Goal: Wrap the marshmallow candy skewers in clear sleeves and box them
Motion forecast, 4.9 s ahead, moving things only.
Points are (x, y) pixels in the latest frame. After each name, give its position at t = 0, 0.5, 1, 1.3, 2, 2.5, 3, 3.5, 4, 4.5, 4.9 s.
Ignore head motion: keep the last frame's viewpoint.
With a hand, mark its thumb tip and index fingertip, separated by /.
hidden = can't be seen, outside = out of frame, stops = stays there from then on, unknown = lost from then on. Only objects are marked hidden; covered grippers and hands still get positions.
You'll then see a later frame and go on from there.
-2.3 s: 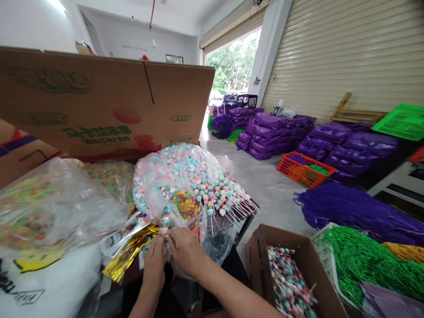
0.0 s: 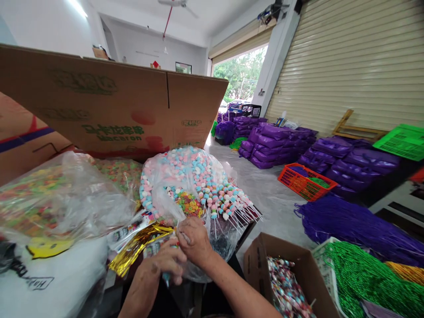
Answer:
wrapped marshmallow skewer: (169, 265) (172, 268) (180, 263) (174, 234) (264, 243) hidden hidden hidden hidden hidden hidden
clear printed candy sleeve: hidden hidden hidden hidden (159, 250) (175, 245) (174, 238) (184, 242) (189, 245) (183, 236) (175, 231)
left hand: (163, 260)/(175, 272) (151, 237)/(162, 263) (163, 235)/(175, 257) (175, 233)/(176, 236) (182, 246)/(187, 244) (171, 239)/(170, 240) (163, 232)/(164, 235) (186, 248)/(188, 241) (189, 245)/(179, 260) (178, 234)/(175, 251) (169, 233)/(171, 246)
right hand: (179, 230)/(176, 234) (173, 233)/(170, 241) (177, 229)/(174, 235) (181, 233)/(180, 238) (274, 249)/(275, 256) (275, 253)/(275, 252) (202, 233)/(199, 231) (189, 241)/(191, 245) (194, 238)/(202, 253) (199, 213)/(202, 230) (204, 206)/(209, 208)

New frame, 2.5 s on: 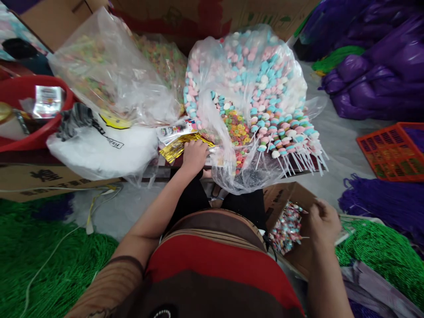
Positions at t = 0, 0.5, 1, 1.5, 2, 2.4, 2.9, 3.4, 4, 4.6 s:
clear printed candy sleeve: (211, 157) (215, 151) (227, 159) (231, 164) (225, 153) (218, 145) (209, 147) (213, 153) (217, 158) (227, 156)
blue and white marshmallow skewer: hidden hidden hidden hidden hidden (261, 125) (259, 124) (250, 153) (250, 158) (251, 120)
left hand: (208, 151)/(206, 152) (203, 142)/(203, 145) (226, 165)/(228, 159) (229, 164)/(216, 171) (220, 149)/(212, 162) (211, 145)/(209, 157) (199, 147)/(200, 157) (202, 152)/(206, 160) (207, 157)/(210, 160) (221, 162)/(216, 166)
right hand: (313, 203)/(310, 201) (247, 158)/(242, 155) (231, 160)/(231, 164) (237, 159)/(239, 175) (248, 136)/(243, 155) (250, 133)/(254, 137) (263, 142)/(261, 146) (272, 163)/(268, 166) (276, 167)/(273, 168) (256, 150)/(249, 153)

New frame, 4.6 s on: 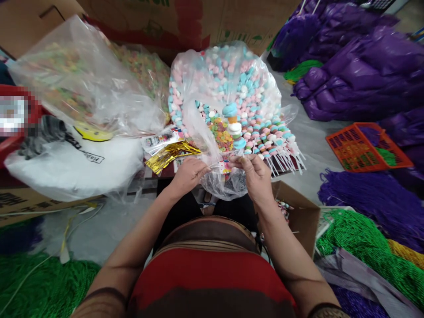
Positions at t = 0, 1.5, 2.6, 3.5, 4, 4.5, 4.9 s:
clear printed candy sleeve: (215, 164) (204, 167) (207, 164) (209, 163) (216, 163) (215, 172) (207, 165)
blue and white marshmallow skewer: (235, 129) (239, 165) (239, 168) (239, 153) (231, 129) (215, 140) (243, 150)
left hand: (210, 170)/(205, 174) (192, 164)/(194, 172) (196, 164)/(197, 171) (203, 161)/(198, 170) (209, 168)/(202, 175) (210, 171)/(203, 177) (196, 162)/(196, 171)
right hand: (242, 157)/(236, 159) (261, 173)/(256, 174) (258, 177)/(253, 178) (248, 177)/(246, 179) (236, 159)/(232, 161) (224, 168)/(224, 170) (251, 172)/(246, 172)

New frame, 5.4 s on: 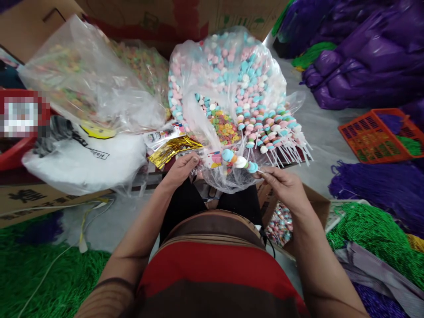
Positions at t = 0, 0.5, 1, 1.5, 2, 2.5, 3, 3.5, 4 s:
clear printed candy sleeve: (209, 160) (212, 165) (214, 167) (213, 166) (209, 147) (198, 103) (204, 111) (206, 120) (202, 108)
blue and white marshmallow skewer: (240, 162) (242, 166) (233, 171) (227, 167) (235, 151) (218, 139) (213, 141) stops
left hand: (197, 158)/(199, 166) (205, 160)/(198, 169) (209, 165)/(204, 171) (216, 172)/(218, 166) (231, 147)/(251, 143) (209, 88)/(217, 75) (224, 110)/(219, 122) (197, 94)/(207, 92) (194, 107)/(203, 106)
right hand: (260, 173)/(255, 173) (267, 171)/(262, 168) (259, 174)/(254, 173) (259, 168)/(253, 176) (239, 154)/(233, 164) (230, 161)/(226, 170) (218, 165)/(214, 168) (221, 166)/(216, 172) (225, 166)/(218, 172)

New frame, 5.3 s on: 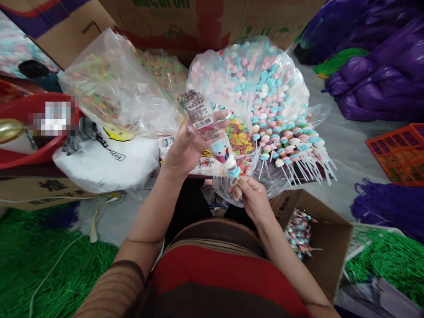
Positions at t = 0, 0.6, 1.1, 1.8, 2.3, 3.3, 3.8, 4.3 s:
clear printed candy sleeve: (209, 129) (208, 142) (207, 144) (213, 139) (212, 144) (215, 160) (213, 157) (215, 150)
blue and white marshmallow skewer: (227, 160) (228, 162) (228, 163) (226, 159) (223, 161) (221, 171) (219, 163) (224, 167)
left hand: (198, 121)/(207, 109) (201, 122)/(210, 121) (224, 132)/(222, 142) (238, 157)/(232, 149) (233, 145)/(228, 160) (222, 151)/(227, 149) (225, 147)/(221, 141) (211, 134)/(210, 130)
right hand: (240, 179)/(234, 184) (245, 178)/(238, 186) (239, 179)/(235, 182) (239, 180)/(232, 183) (237, 180)/(231, 185) (227, 184)/(226, 187) (231, 178)/(231, 182) (237, 183)/(231, 187)

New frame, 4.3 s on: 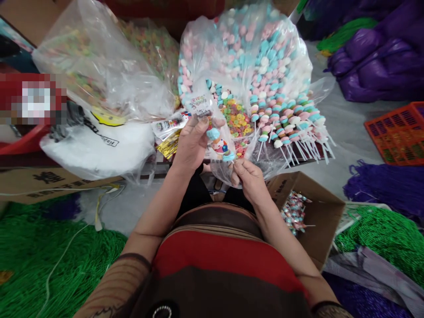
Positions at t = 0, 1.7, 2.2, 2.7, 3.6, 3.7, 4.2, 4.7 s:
clear printed candy sleeve: (211, 129) (221, 137) (223, 140) (212, 137) (214, 144) stops
blue and white marshmallow skewer: (221, 147) (258, 127) (264, 132) (256, 142) (246, 158) (242, 158) (238, 159) (235, 158)
left hand: (206, 110)/(204, 107) (214, 123)/(212, 125) (211, 119)/(202, 110) (192, 117)/(195, 111) (201, 117)/(201, 115) (201, 116)/(200, 114) (208, 116)/(204, 113) (209, 117)/(203, 112)
right hand: (234, 162)/(229, 168) (239, 144)/(240, 155) (240, 144)/(240, 154) unknown

